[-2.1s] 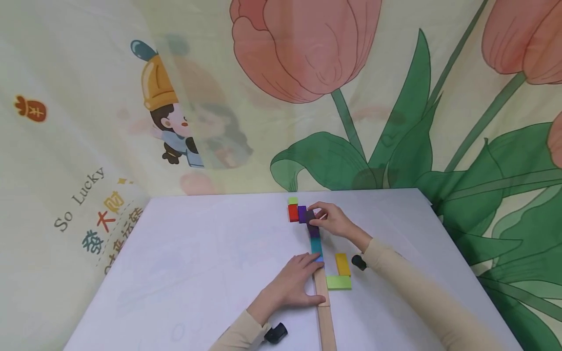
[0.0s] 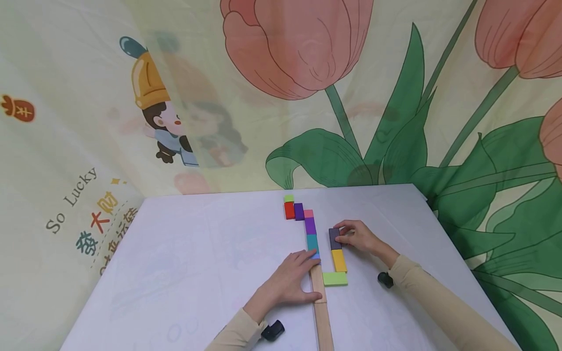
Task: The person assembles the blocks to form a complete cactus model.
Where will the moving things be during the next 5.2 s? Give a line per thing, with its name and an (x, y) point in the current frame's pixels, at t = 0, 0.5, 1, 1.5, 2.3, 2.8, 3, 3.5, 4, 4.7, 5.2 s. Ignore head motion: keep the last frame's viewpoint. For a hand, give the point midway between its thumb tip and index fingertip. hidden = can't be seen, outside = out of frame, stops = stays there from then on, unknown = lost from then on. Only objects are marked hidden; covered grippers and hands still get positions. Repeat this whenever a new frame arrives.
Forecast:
right hand: (333, 234) (333, 235) (333, 235) (333, 235) (336, 252) stops

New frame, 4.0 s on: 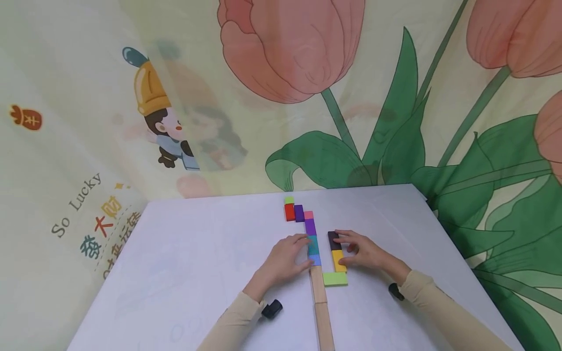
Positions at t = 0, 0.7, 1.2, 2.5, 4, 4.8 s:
red rectangular block: (290, 212) (290, 211) (288, 212) (287, 229) (298, 259) (300, 260)
left hand: (312, 252) (289, 211) (289, 212) (283, 233) (294, 262) (314, 265)

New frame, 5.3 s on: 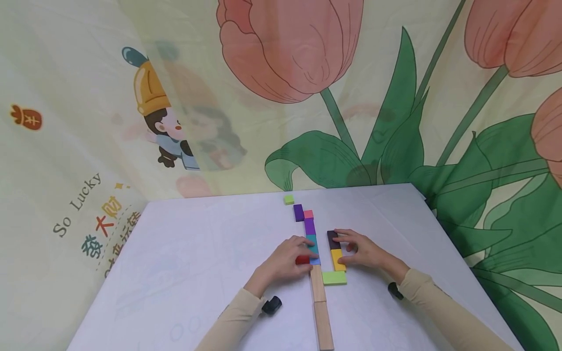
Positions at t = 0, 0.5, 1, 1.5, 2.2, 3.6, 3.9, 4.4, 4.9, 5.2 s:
dark purple rectangular block: (299, 213) (299, 212) (297, 212) (293, 216) (287, 242) stops
left hand: (313, 260) (296, 208) (297, 211) (291, 211) (287, 236) (294, 249) (294, 249) (295, 249) (294, 249) (295, 243)

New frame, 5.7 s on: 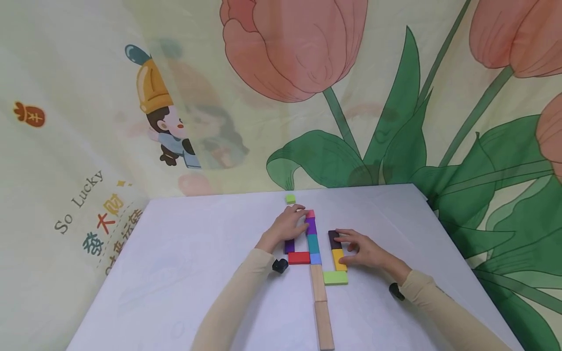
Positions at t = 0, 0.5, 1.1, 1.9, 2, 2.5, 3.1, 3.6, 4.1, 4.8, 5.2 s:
small light green block: (290, 199) (290, 199) (290, 199) (289, 198) (290, 198) (291, 201) (290, 217) (288, 227) stops
left hand: (308, 218) (310, 220) (308, 219) (288, 198) (288, 199) (289, 201) (287, 215) (286, 224) stops

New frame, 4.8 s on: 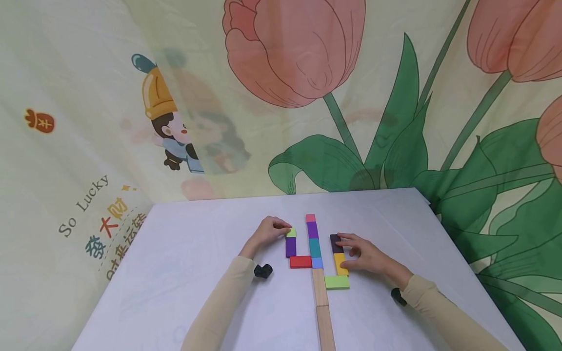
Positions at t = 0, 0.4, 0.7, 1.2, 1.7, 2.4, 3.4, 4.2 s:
left hand: (289, 230) (289, 231) (289, 230) (303, 218) (309, 223) (315, 231) stops

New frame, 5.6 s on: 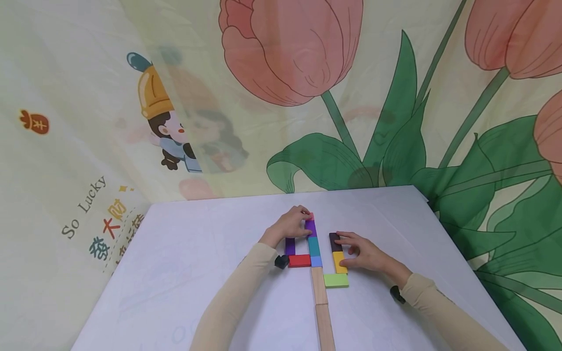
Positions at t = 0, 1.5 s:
left hand: (311, 227) (322, 242)

